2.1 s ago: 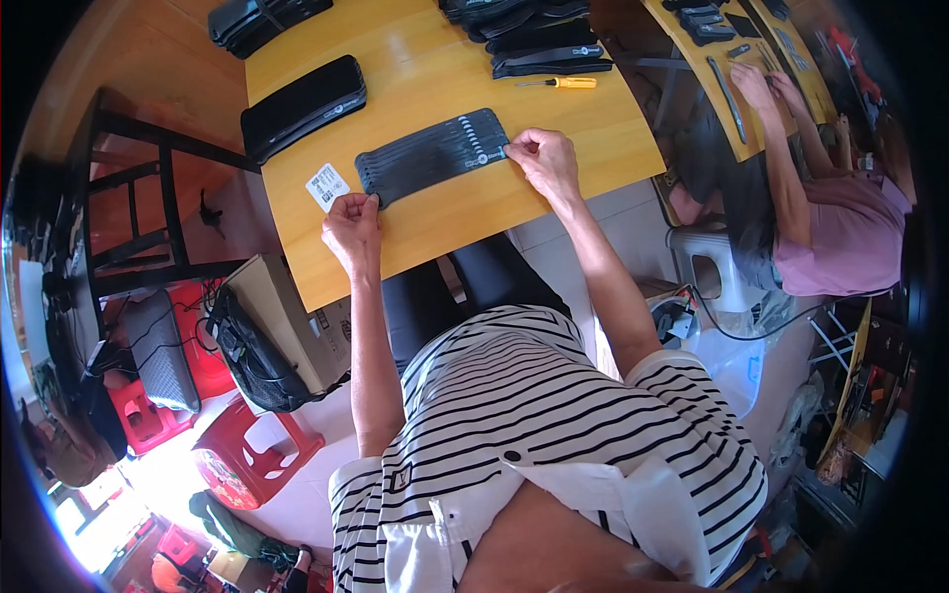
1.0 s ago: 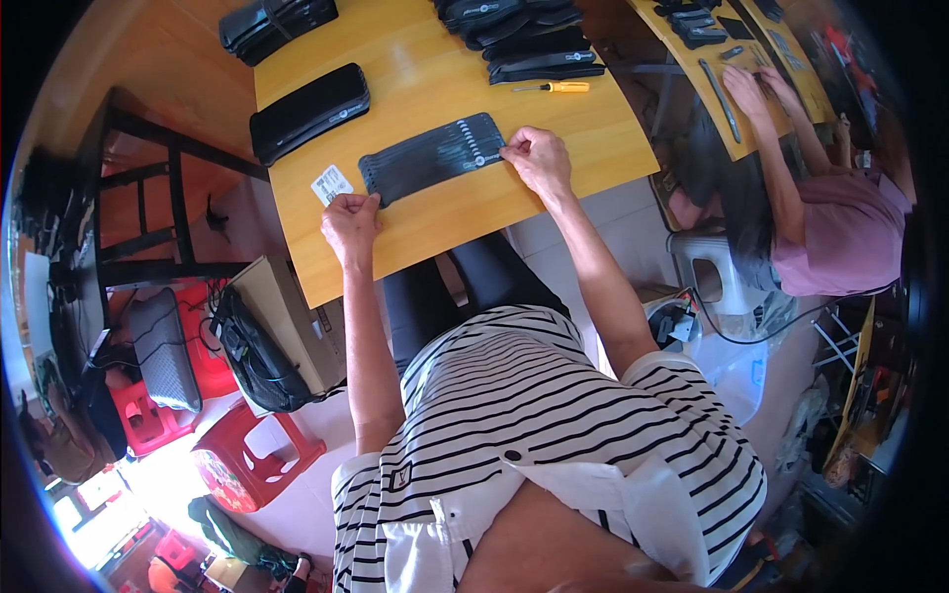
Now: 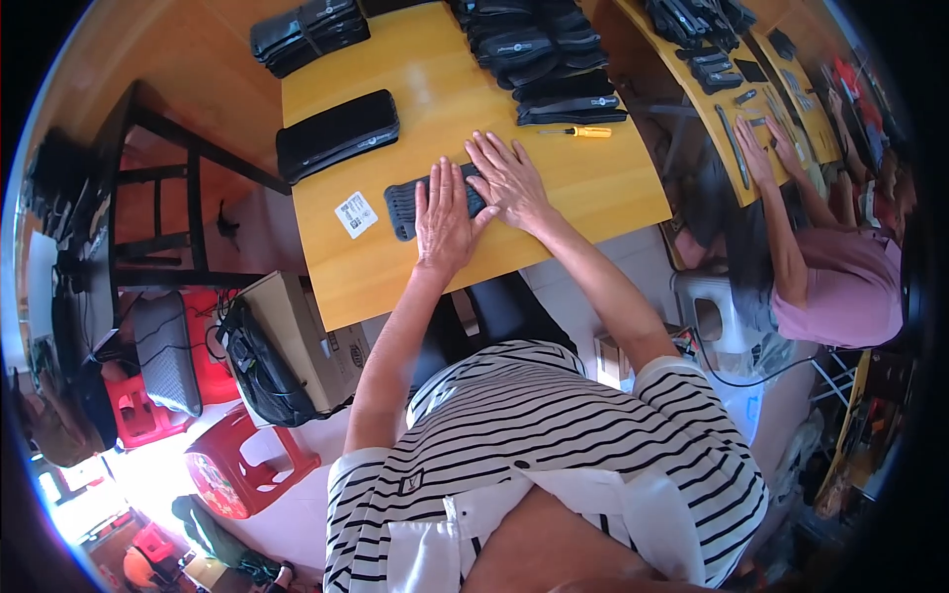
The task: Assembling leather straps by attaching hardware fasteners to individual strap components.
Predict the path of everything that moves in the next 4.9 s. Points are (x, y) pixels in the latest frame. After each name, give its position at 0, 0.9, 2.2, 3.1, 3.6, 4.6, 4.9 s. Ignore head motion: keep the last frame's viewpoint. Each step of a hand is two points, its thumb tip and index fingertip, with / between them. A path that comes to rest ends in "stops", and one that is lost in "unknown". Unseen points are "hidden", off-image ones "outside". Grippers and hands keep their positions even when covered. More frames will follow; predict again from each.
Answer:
sheet of overlapped black straps: (448, 197) (448, 197) (463, 191) (423, 197) (442, 228) (437, 238) (404, 223)
left hand: (495, 209)/(449, 166) (435, 228)/(394, 194) (395, 180)/(389, 201) (310, 217)/(322, 253) (347, 238)/(373, 247) (347, 241)/(366, 238) (324, 237)/(343, 231)
right hand: (472, 180)/(474, 144) (482, 217)/(493, 169) (564, 199)/(575, 182) (570, 188)/(577, 176) (518, 168)/(511, 201) (509, 207)/(501, 195) (474, 192)/(479, 199)

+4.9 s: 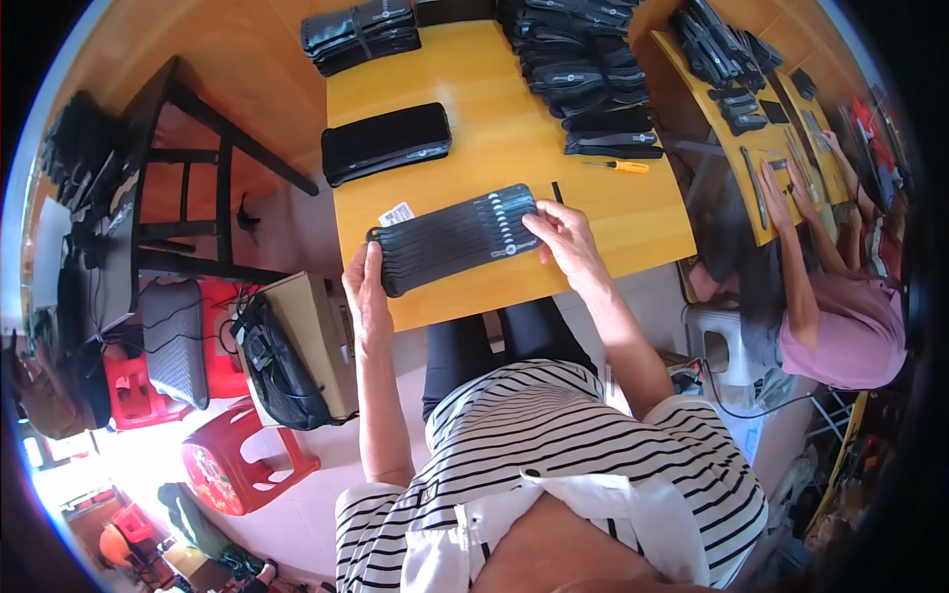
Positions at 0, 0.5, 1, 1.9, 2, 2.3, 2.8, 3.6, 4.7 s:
sheet of overlapped black straps: (454, 239) (426, 207) (448, 249) (380, 128) (380, 129) (386, 134) stops
left hand: (372, 243)/(390, 240) (356, 216)/(365, 216) (452, 218)/(450, 201) (316, 152)/(316, 154) (317, 152)/(317, 153) (324, 152)/(321, 154) (321, 153)/(306, 155) (385, 152)/(351, 124) (456, 211)/(451, 191)
right hand: (525, 217)/(527, 223) (497, 183)/(495, 187) (446, 162)/(437, 165) (441, 116)/(443, 119) (439, 115)/(440, 117) (442, 119)/(445, 111) (446, 112)/(456, 102) (408, 155)/(405, 117) (667, 165)/(669, 153)

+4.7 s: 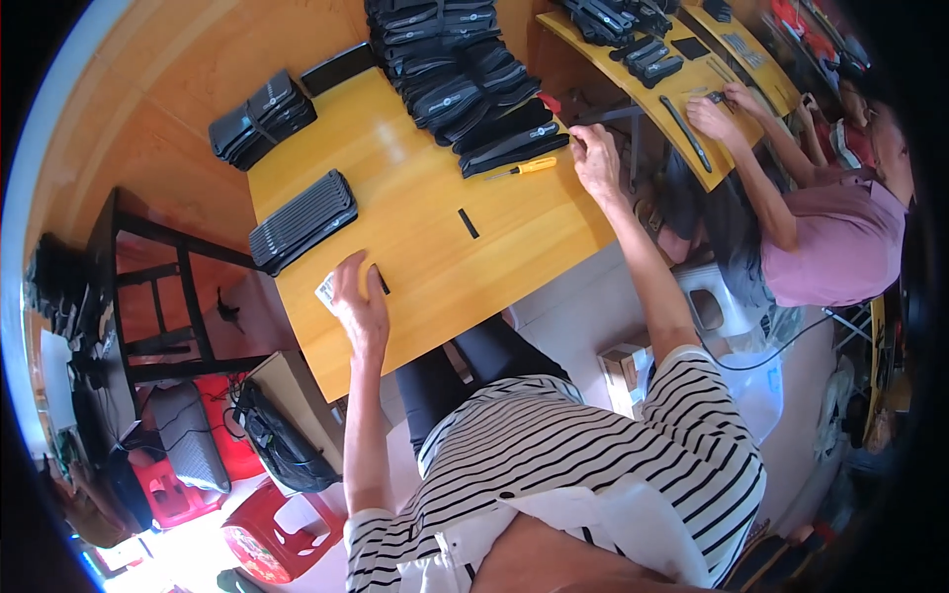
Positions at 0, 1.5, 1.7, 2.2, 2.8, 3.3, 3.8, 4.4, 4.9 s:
narrow bundle of black straps: (510, 145) (517, 142) (519, 138) (401, 104) (373, 279) (393, 288) (420, 294) (369, 282) (381, 278)
yellow-handled screwdriver: (529, 166) hidden hidden hidden (517, 174) (518, 243) (476, 334) (485, 310) (467, 322)
left hand: (371, 269)/(361, 252) (495, 162)/(491, 145) (501, 158)/(494, 142) (417, 96)/(414, 99) (361, 275)/(385, 251) (416, 306)/(413, 277) (392, 322)/(380, 295) (378, 294)/(406, 284) (402, 293)/(419, 275)
right hand: (577, 146)/(575, 133) (508, 178)/(515, 150) (505, 179)/(513, 153) (506, 174)/(513, 147) (517, 175)/(517, 166) (498, 238)/(495, 222) (441, 327)/(418, 301) (475, 295)/(451, 278) (476, 318)/(449, 290)

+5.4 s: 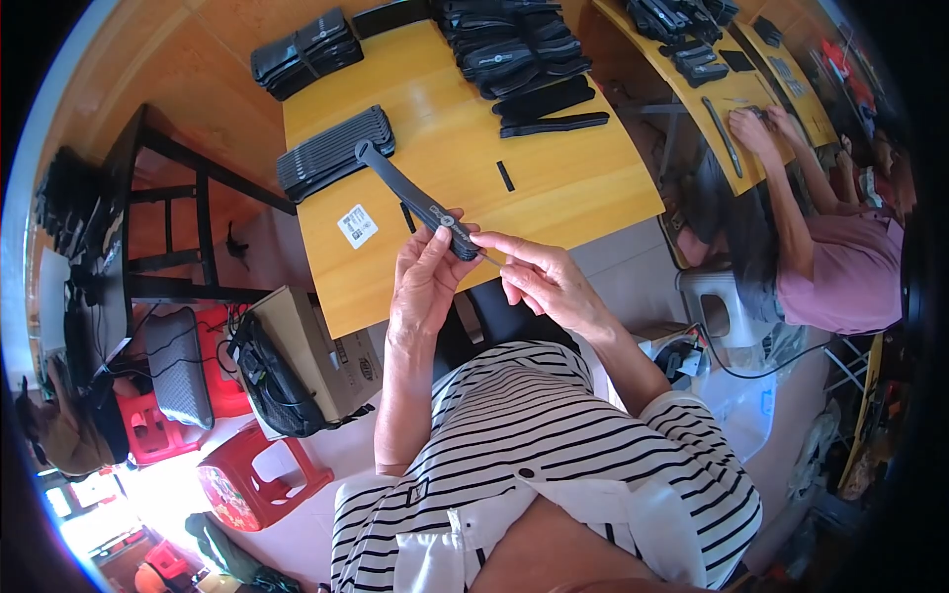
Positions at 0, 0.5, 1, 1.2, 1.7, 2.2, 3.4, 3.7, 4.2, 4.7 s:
narrow bundle of black straps: (414, 199) (412, 193) (414, 192) (417, 194) (442, 185) (446, 171) (447, 197) (449, 211) (465, 221) (473, 211)
yellow-handled screwdriver: (504, 268) (510, 266) (508, 264) (509, 260) (509, 257) (503, 248) (563, 136) stops
right hand: (504, 273)/(478, 236) (509, 265)/(483, 238) (508, 266)/(484, 235) (508, 262)/(489, 232) (511, 259)/(489, 232) (506, 252)/(482, 224) (477, 260)/(487, 237) (480, 275)/(488, 260) (498, 257)/(510, 265) (481, 244)/(496, 249)

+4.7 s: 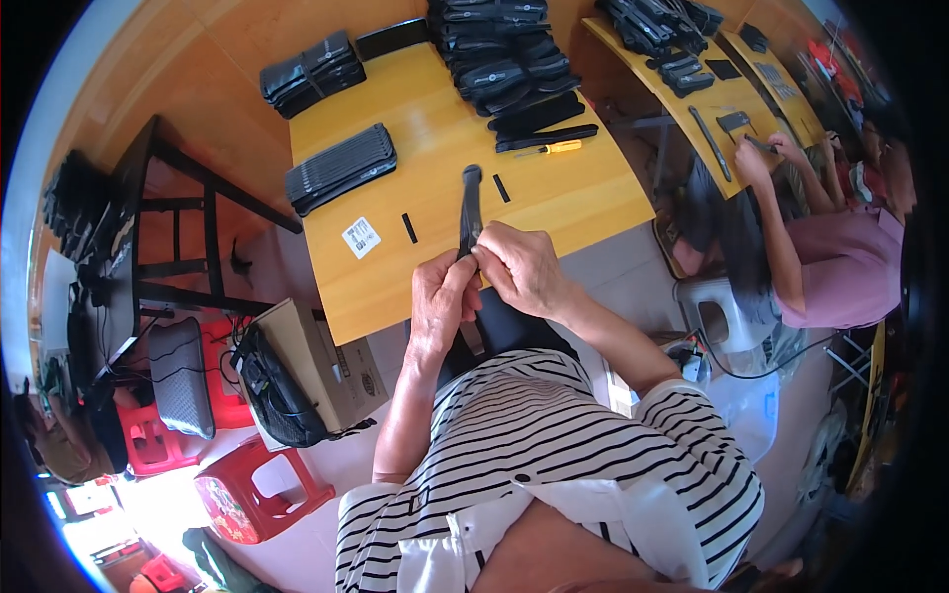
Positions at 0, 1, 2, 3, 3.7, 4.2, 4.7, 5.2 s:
narrow bundle of black straps: (470, 218) (329, 284) (350, 253) stops
single black strap with logo: hidden (633, 23) (479, 303) (441, 206) stops
left hand: (469, 255)/(478, 284) (309, 344)/(333, 362) (495, 299)/(486, 277) (399, 220)/(402, 223) (399, 211)/(395, 215) stops
right hand: (477, 248)/(492, 253) (662, 8)/(670, 30) (512, 271)/(500, 260) (502, 181)/(504, 186) (497, 173)/(501, 175) stops

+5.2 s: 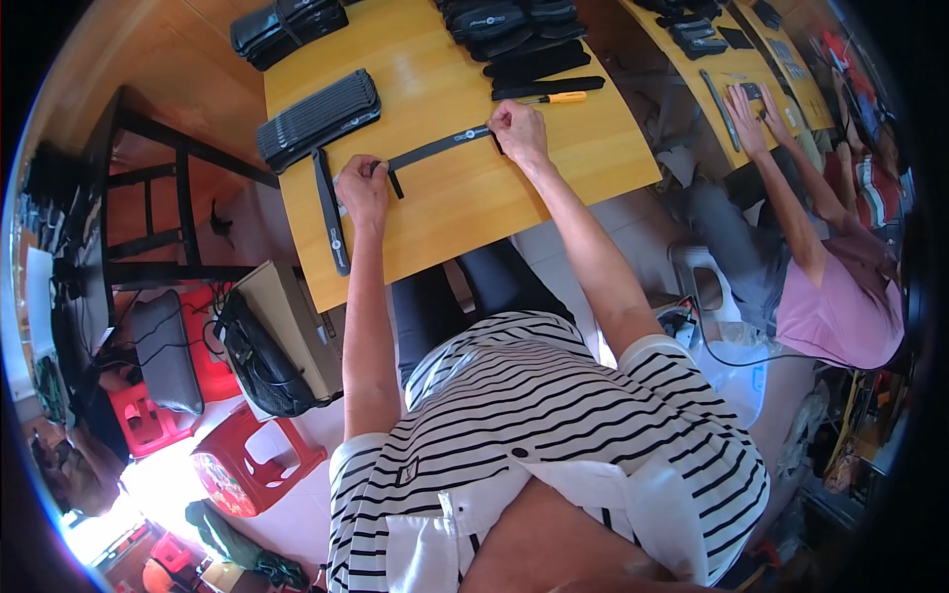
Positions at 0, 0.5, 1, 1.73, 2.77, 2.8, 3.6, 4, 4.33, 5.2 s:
narrow bundle of black straps: (331, 211) (331, 211) (331, 211) (328, 199) (308, 239) (309, 238) (383, 196) (381, 203) (378, 199) (355, 214)
yellow-handled screwdriver: (559, 98) (559, 98) (559, 98) (559, 98) (562, 101) (563, 101) (502, 244) (490, 257) (493, 262) (499, 280)
left hand: (381, 164)/(374, 164) (377, 170)/(362, 162) (431, 172)/(407, 140) (357, 200)/(321, 182) (315, 268)/(342, 257) (317, 267)/(344, 255) (400, 221)/(419, 195) (406, 225)/(426, 206) (416, 224)/(431, 203) (417, 230)/(419, 202)
right hand: (494, 121)/(495, 121) (501, 122)/(502, 121) (465, 160)/(464, 133) (477, 164)/(475, 131) (555, 110)/(557, 102) (556, 111)/(559, 103) (496, 230)/(474, 215) (492, 257)/(461, 220) (486, 261)/(457, 215) (485, 259)/(456, 210)

